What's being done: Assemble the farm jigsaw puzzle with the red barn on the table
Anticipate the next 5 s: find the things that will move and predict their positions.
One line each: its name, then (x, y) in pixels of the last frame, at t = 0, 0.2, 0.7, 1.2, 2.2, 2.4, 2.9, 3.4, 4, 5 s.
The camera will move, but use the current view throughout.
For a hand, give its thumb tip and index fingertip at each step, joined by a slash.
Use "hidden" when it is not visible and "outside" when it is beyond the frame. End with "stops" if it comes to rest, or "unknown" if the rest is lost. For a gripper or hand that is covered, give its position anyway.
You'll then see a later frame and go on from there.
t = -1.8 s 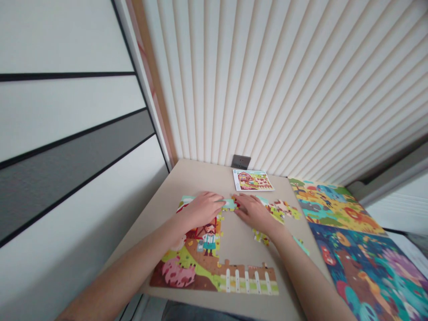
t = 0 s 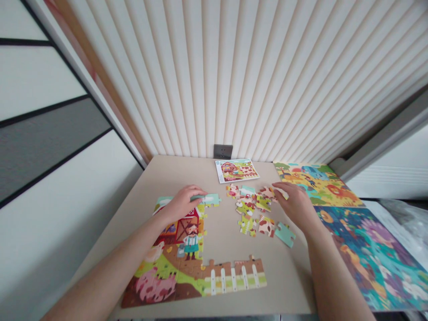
plain light blue puzzle piece: (285, 235) (285, 235) (285, 235) (285, 235) (228, 204) (222, 203) (220, 204) (223, 204) stops
left hand: (203, 198)/(208, 196) (204, 197)/(208, 196) (204, 199)/(207, 198) (201, 204)/(208, 201) (196, 210)/(208, 205) (195, 211)/(206, 206) (207, 217)/(216, 209) (209, 220)/(218, 211) (208, 220)/(219, 210) (206, 217)/(214, 204)
right hand: (276, 190)/(271, 186) (278, 190)/(273, 186) (291, 194)/(284, 190) (280, 198)/(274, 190) (230, 210)/(223, 194) (226, 208)/(218, 193) (224, 211)/(218, 194) (243, 200)/(232, 194) (242, 199)/(235, 194) (224, 213)/(226, 196)

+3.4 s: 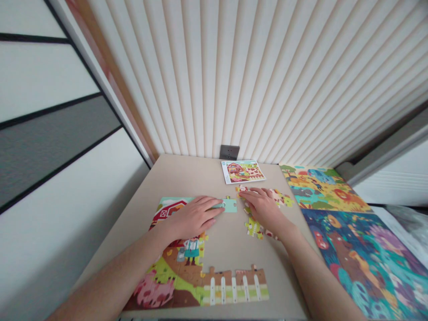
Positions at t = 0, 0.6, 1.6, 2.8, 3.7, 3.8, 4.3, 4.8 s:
plain light blue puzzle piece: (229, 205) (229, 205) (230, 207) (219, 226) (213, 225) (215, 226) (214, 227) (284, 233)
left hand: (216, 221)/(225, 212) (215, 220)/(226, 211) (213, 217)/(221, 205) (202, 206)/(207, 202) (203, 209)/(208, 209) stops
right hand: (250, 202)/(238, 196) (249, 201)/(242, 196) (231, 214)/(233, 197) (220, 236)/(220, 216) (223, 229)/(216, 216) (228, 228)/(217, 217) (213, 238)/(214, 218) (283, 244)/(288, 224)

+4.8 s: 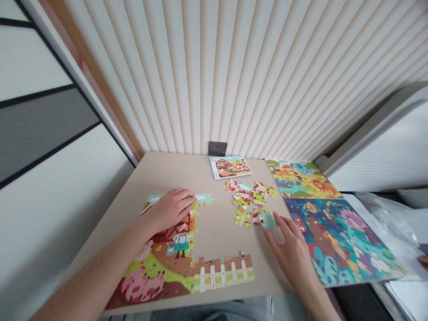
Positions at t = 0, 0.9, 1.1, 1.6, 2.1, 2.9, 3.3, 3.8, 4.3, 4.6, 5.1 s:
plain light blue puzzle piece: (268, 220) (279, 221) stops
green puzzle piece with white sheep: (241, 200) (241, 200) (241, 200) (240, 201) (206, 210) (202, 209) (205, 213) (203, 215) (203, 215) (215, 220) (258, 217)
left hand: (192, 205)/(197, 203) (192, 205)/(197, 202) (192, 205)/(198, 202) (191, 204)/(197, 202) (189, 203)/(198, 201) (191, 210)/(198, 212) stops
right hand: (267, 230)/(272, 212) (249, 233)/(242, 226) (249, 234)/(242, 228) (242, 208)/(242, 201) (217, 215)/(209, 210) (212, 219)/(206, 213) (204, 224)/(207, 214) (205, 225)/(206, 214) (204, 228)/(206, 214) (222, 231)/(213, 219) (269, 209)/(263, 198)

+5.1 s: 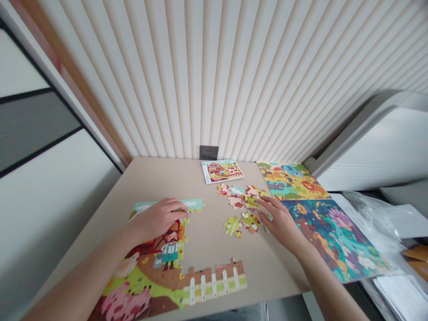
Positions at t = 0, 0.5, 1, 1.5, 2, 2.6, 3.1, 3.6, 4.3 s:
green grass puzzle piece: (252, 202) (253, 203) (225, 217) (194, 219) (194, 218) (193, 224) (191, 228) (203, 230) (263, 217)
left hand: (176, 215)/(189, 218) (172, 207)/(183, 207) (177, 209)/(186, 208) (180, 215)/(188, 214) (179, 216)/(187, 217) (179, 220)/(184, 226) (179, 214)/(185, 215) (180, 215)/(184, 216) (174, 212)/(185, 216)
right hand: (261, 212)/(255, 202) (254, 211)/(252, 199) (232, 213)/(226, 209) (201, 216)/(192, 215) (211, 217)/(205, 214) (207, 229)/(199, 228) (201, 236)/(194, 233) (203, 240)/(202, 217) (261, 220)/(262, 206)

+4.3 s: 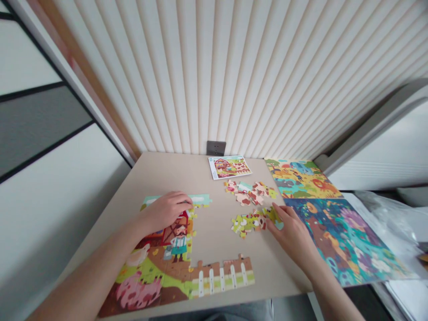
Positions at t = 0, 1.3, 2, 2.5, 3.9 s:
green puzzle piece with white sheep: (255, 220) (253, 221) (256, 212) stops
yellow-green patterned puzzle piece: (240, 225) (240, 225) (231, 235) (227, 229) (195, 216)
right hand: (269, 218)/(270, 204) (255, 227)/(248, 210) (241, 238)/(230, 224) (231, 234)/(231, 217) (207, 222)/(204, 212)

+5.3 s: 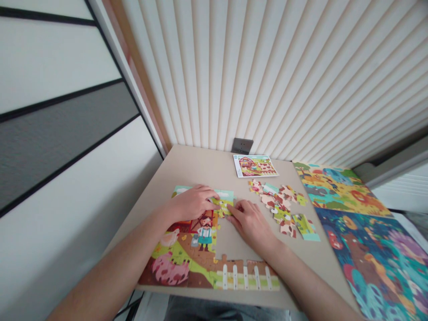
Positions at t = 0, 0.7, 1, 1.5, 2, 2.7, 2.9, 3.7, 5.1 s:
green puzzle piece with white sheep: (282, 216) (282, 216) (282, 214) (280, 214) (248, 210) (247, 208) (245, 215) (237, 223) (243, 220)
left hand: (210, 206)/(220, 210) (208, 205)/(220, 210) (193, 202)/(203, 200) (165, 221)/(177, 205) (171, 221)/(179, 203) (206, 193)/(214, 189) (204, 199)/(211, 196) (206, 202)/(214, 201) (205, 203)/(214, 201)
right hand: (229, 217)/(227, 209) (248, 232)/(241, 224) (291, 224)/(286, 215) (286, 220)/(281, 208) (257, 217)/(248, 207) (255, 216)/(250, 199) (252, 223)/(245, 206) (241, 239)/(238, 218) (252, 228)/(243, 207)

